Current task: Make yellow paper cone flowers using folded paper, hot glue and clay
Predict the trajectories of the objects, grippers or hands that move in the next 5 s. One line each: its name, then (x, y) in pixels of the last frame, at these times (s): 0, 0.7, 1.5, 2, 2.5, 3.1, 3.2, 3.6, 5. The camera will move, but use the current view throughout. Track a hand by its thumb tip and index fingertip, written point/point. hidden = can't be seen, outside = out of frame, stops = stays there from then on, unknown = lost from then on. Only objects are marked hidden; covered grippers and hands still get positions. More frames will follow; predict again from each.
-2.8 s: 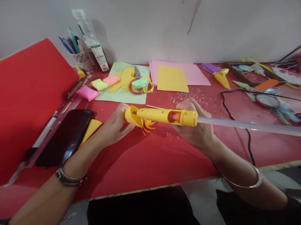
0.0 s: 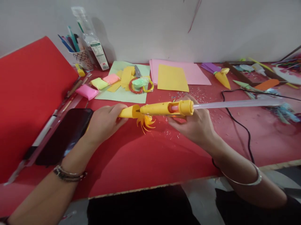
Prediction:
yellow hot glue gun: (167, 109) (179, 96) (207, 99) (225, 101) stops
yellow paper cone: (130, 112) (129, 109) (128, 106) (126, 104) (127, 104) stops
right hand: (169, 114)/(171, 109) (180, 104)/(185, 100) unknown

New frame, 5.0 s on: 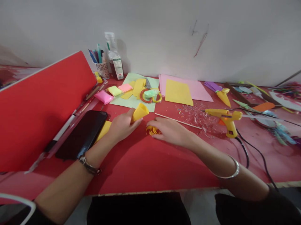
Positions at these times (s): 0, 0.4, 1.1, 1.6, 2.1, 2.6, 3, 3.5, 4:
yellow paper cone: (140, 112) (140, 113) (141, 113) (150, 123) (151, 127) (152, 127) (151, 129) stops
yellow folded paper swirl: (152, 130) (154, 130) (159, 127) (173, 111) (167, 119) (167, 120) (165, 124) stops
left hand: (141, 118)/(134, 116) (141, 118)/(134, 116) (140, 119)/(135, 115) (148, 129)/(144, 125) (149, 132)/(147, 130) (150, 133)/(149, 129) (152, 135)/(150, 129) (152, 134)/(150, 128) (150, 133)/(149, 126)
right hand: (152, 135)/(148, 128) (153, 134)/(148, 129) (158, 131)/(153, 126) (168, 116)/(168, 108) (162, 123)/(162, 115) (163, 123)/(163, 116) (160, 127)/(161, 121) (160, 127)/(160, 123) (159, 128)/(159, 124)

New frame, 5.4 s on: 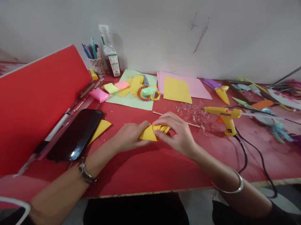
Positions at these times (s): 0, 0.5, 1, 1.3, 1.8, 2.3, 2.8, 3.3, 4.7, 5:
yellow paper cone: (148, 134) (146, 134) (146, 135) (145, 136) (145, 131) (150, 133) (156, 126) (158, 129) (159, 131) (161, 133)
yellow folded paper swirl: (161, 129) (158, 131) (153, 134) (150, 136) (153, 129) (152, 129) (156, 121) (155, 126) (156, 128) (153, 130)
left hand: (150, 138)/(146, 132) (153, 139)/(148, 133) (154, 141)/(155, 135) (155, 143)/(154, 136) (153, 139)/(155, 123) (156, 138)/(152, 111) (143, 128)/(148, 122) (151, 131)/(151, 126) (151, 133)/(154, 126) (145, 131)/(153, 126)
right hand: (155, 131)/(154, 127) (152, 137)/(153, 129) (154, 140)/(153, 134) (151, 148)/(150, 140) (148, 144)/(149, 118) (147, 139)/(146, 127) (156, 129)/(157, 120) (155, 131)/(154, 124) (154, 134)/(151, 128) (153, 138)/(151, 133)

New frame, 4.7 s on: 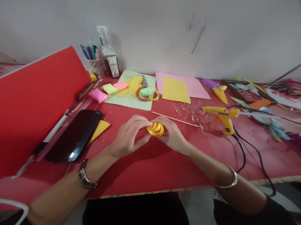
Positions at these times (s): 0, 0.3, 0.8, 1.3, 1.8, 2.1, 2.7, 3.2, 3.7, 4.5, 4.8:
yellow paper cone: (158, 131) (160, 133) (161, 133) (158, 131) (160, 129) (160, 129) (160, 128) (160, 126) (156, 124) (150, 124) (147, 127)
yellow folded paper swirl: (155, 128) (152, 130) (153, 129) (150, 126) (153, 126) (153, 125) (153, 125) (154, 122) (148, 120) (144, 112) (141, 119)
left hand: (149, 133)/(152, 126) (144, 131)/(152, 126) (149, 131)/(151, 127) (144, 124)/(148, 120) (150, 128)/(151, 121) (149, 128)/(151, 122) (146, 129)/(150, 119) (148, 130)/(151, 116) (155, 132)/(152, 118) (148, 125)/(149, 121) (153, 131)/(152, 119)
right hand: (153, 134)/(150, 128) (152, 138)/(150, 133) (150, 138)/(150, 134) (151, 138)/(148, 129) (151, 134)/(151, 126) (152, 133)/(151, 125) (153, 134)/(152, 125) (152, 134)/(151, 117) (154, 131)/(148, 113) (151, 134)/(146, 137) (146, 137)/(144, 135)

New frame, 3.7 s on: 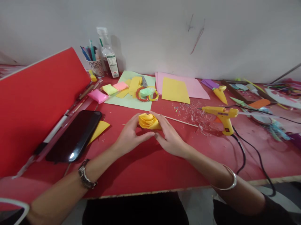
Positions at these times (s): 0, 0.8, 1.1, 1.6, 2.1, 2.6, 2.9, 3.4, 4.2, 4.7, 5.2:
yellow paper cone: (155, 124) (149, 124) (146, 127) (145, 129) (140, 128) (142, 130) (143, 131) (146, 130) (148, 129) (146, 134) (143, 133)
yellow folded paper swirl: (147, 120) (143, 112) (140, 119) (143, 123) (143, 124) (146, 128) (148, 128) (158, 125) (161, 122) (157, 128) (154, 131)
left hand: (154, 132)/(151, 118) (147, 125)/(148, 121) (152, 131)/(151, 119) (152, 130)/(153, 124) (147, 128)/(148, 121) (148, 130)/(150, 123) (147, 134)/(151, 121) (151, 136)/(143, 141) (153, 140)/(143, 149) (154, 143)/(149, 144) (152, 137)/(151, 130)
right hand: (153, 131)/(148, 113) (150, 134)/(145, 137) (146, 137)/(144, 135) (146, 136)/(142, 133) (153, 134)/(156, 126) (155, 132)/(154, 132) (157, 130)/(155, 132) (166, 124)/(165, 126) (170, 121)/(169, 123) (159, 129)/(153, 121) (153, 137)/(149, 127)

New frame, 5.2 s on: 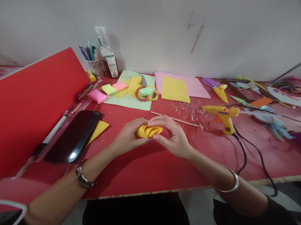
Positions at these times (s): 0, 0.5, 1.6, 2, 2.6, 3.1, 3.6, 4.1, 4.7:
yellow paper cone: (142, 133) (144, 134) (141, 137) (140, 130) (139, 133) (141, 131) (140, 128) (142, 128) (144, 148)
yellow folded paper swirl: (153, 131) (154, 132) (141, 130) (129, 125) (128, 119) (129, 118) (131, 115) (132, 119) (143, 142)
left hand: (152, 136)/(150, 129) (148, 137)/(151, 129) (153, 139)/(149, 133) (150, 136)/(148, 126) (144, 128)/(141, 122) (142, 126)/(142, 111) (140, 130)/(145, 114) (145, 127)/(143, 116) (159, 155)/(159, 142)
right hand: (152, 137)/(148, 127) (145, 145)/(146, 122) (142, 151)/(141, 128) (144, 139)/(142, 131) (140, 147)/(140, 147) (141, 143)/(145, 147) (144, 139)/(145, 146) (142, 140)/(141, 137) (146, 141)/(145, 141)

